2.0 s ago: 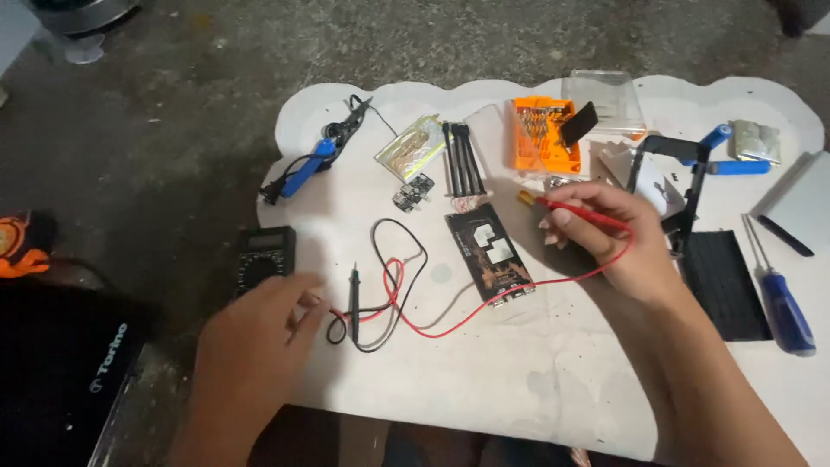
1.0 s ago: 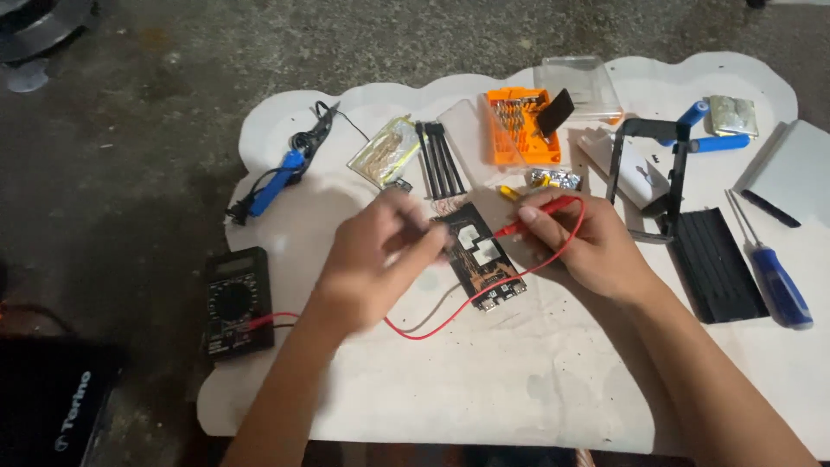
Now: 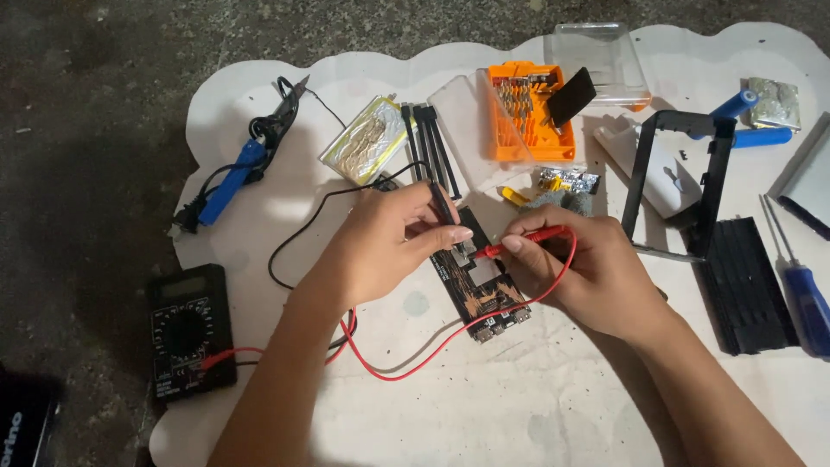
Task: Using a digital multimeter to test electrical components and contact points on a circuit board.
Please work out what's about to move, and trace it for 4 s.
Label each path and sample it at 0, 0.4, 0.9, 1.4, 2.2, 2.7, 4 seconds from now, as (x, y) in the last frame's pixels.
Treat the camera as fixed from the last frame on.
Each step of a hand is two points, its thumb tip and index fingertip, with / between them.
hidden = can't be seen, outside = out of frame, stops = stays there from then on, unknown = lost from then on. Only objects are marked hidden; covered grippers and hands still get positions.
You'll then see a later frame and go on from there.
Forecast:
black multimeter probe: (444, 211) (446, 214) (447, 214) (446, 213) (446, 212) (432, 203) (431, 200)
left hand: (453, 234)/(454, 225) (452, 237)/(452, 226) (455, 236)/(451, 226) (455, 236)/(452, 226) (453, 237)/(449, 226) (444, 226)/(437, 218) (452, 226)/(419, 226)

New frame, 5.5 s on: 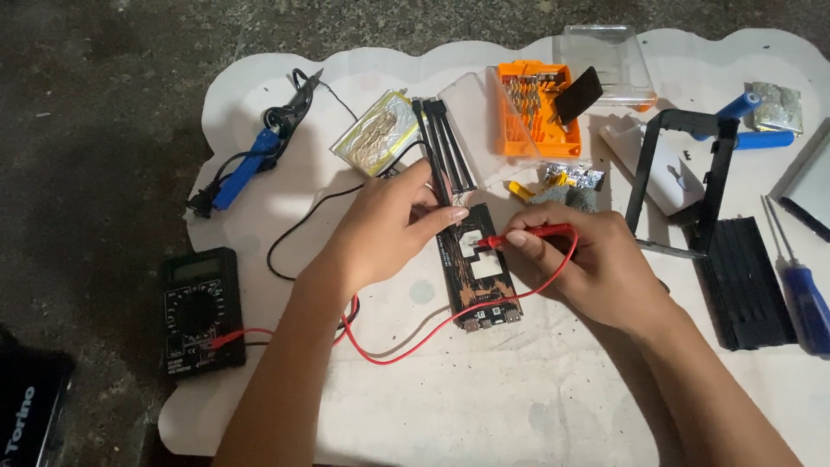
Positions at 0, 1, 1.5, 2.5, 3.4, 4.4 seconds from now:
left hand: (459, 215)/(439, 212) (459, 213)/(437, 212) (460, 214)/(434, 213) (460, 212)/(420, 215) (460, 212)/(427, 214) (464, 216)/(427, 215)

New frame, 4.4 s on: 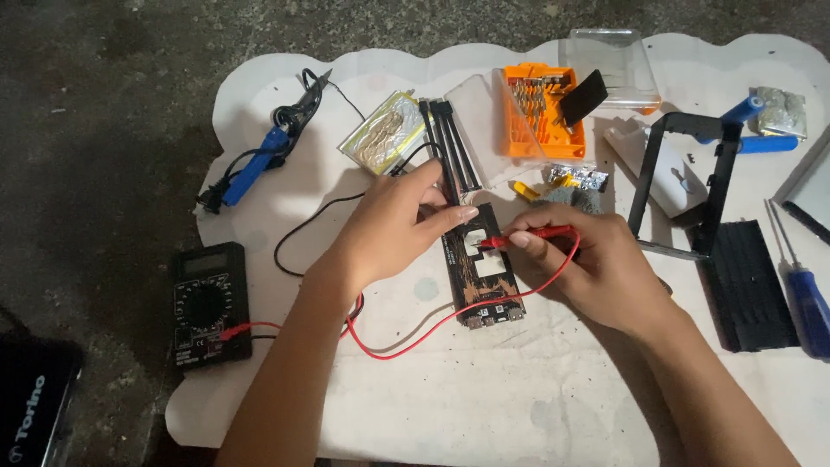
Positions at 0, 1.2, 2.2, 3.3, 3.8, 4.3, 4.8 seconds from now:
red multimeter probe: (527, 236) (578, 260) (558, 267) (532, 278) stops
black multimeter probe: (449, 187) (497, 217) (508, 188) (468, 236) (469, 232) (470, 229) (476, 228)
black circuit board with white pads: (481, 266) (486, 252) (474, 250) stops
left hand: (471, 214)/(435, 213) (512, 237)/(493, 232) (526, 204)/(519, 193) (479, 264)/(484, 255) (480, 261)/(485, 254) (481, 259)/(479, 259) (487, 258)/(480, 260)
right hand: (519, 240)/(512, 238) (577, 277)/(552, 262) (549, 274)/(541, 286) (524, 293)/(502, 285) stops

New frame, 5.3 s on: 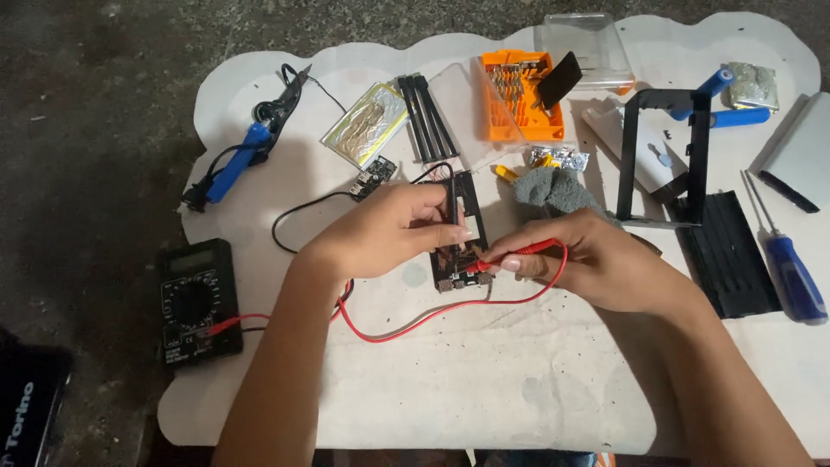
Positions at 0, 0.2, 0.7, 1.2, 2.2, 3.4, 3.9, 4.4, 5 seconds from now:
left hand: (465, 235)/(460, 241) (467, 234)/(435, 246) (465, 234)/(431, 241) (466, 232)/(446, 242) (467, 231)/(459, 237) (465, 233)/(465, 233) (463, 233)/(464, 234) (465, 232)/(460, 236) (466, 241)/(460, 245)

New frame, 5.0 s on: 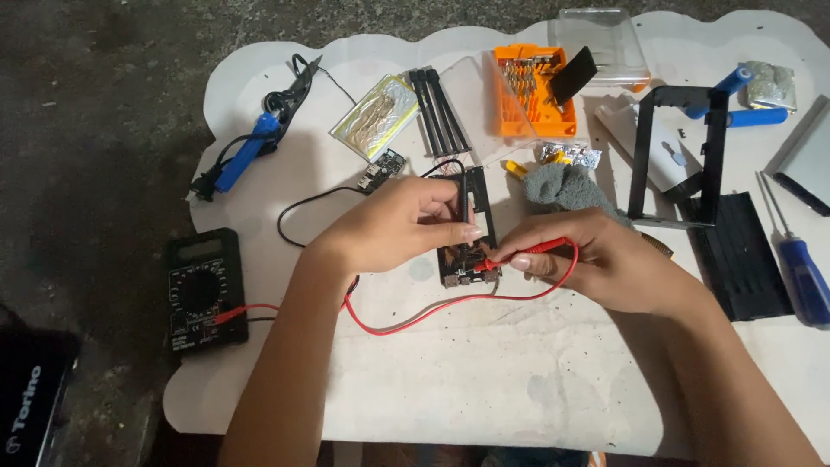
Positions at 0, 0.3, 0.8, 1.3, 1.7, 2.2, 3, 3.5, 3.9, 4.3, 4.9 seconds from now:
red multimeter probe: (523, 254) (522, 253) (523, 254) (526, 254) (528, 248) (525, 253) (534, 217) (530, 250) (540, 229) (534, 232) (532, 231)
black multimeter probe: (463, 206) (466, 206) (471, 209) (473, 210) (469, 212) (460, 211) (458, 188) (459, 179) (457, 184) (460, 184) (464, 186)
black circuit board with white pads: (464, 227) (464, 227) (464, 227) (464, 227) (464, 230) (465, 226) (467, 220) (469, 212) (468, 202) stops
left hand: (476, 236)/(469, 239) (477, 230)/(468, 238) (484, 236)/(456, 245) (486, 237)/(456, 244) (482, 241)/(439, 239) (474, 241)/(457, 244) (474, 206)/(455, 213) (473, 198)/(451, 207) (474, 204)/(471, 204) (478, 203)/(476, 204) (480, 208)/(474, 210)
right hand: (515, 265)/(489, 262) (515, 265)/(490, 261) (514, 266)/(491, 264) (514, 265)/(494, 261) (517, 262)/(493, 254) (515, 265)/(496, 262) (524, 227)/(506, 217) (522, 262)/(499, 268) (531, 234)/(509, 233) (523, 238)/(506, 243) (522, 233)/(508, 241)

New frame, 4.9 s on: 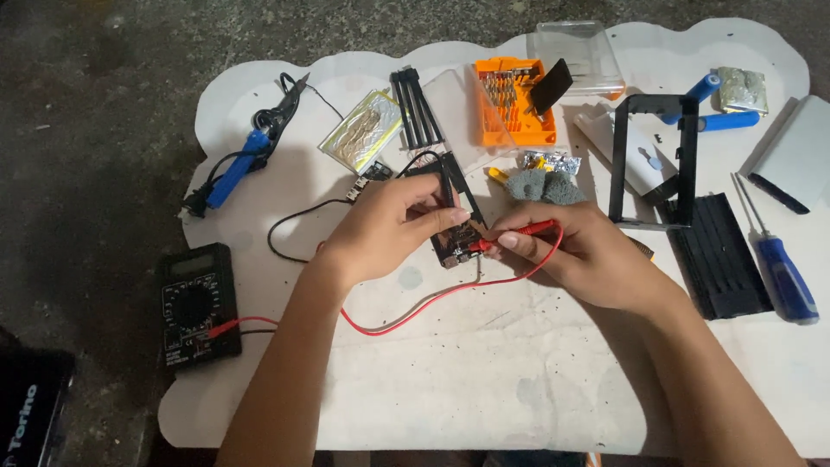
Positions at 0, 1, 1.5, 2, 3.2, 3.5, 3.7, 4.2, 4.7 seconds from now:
left hand: (463, 216)/(459, 218) (465, 213)/(448, 224) (467, 213)/(450, 223) (466, 214)/(450, 223) (465, 212)/(454, 221) (464, 213)/(453, 222) (464, 212)/(451, 222) (466, 212)/(440, 224) (468, 213)/(438, 225)

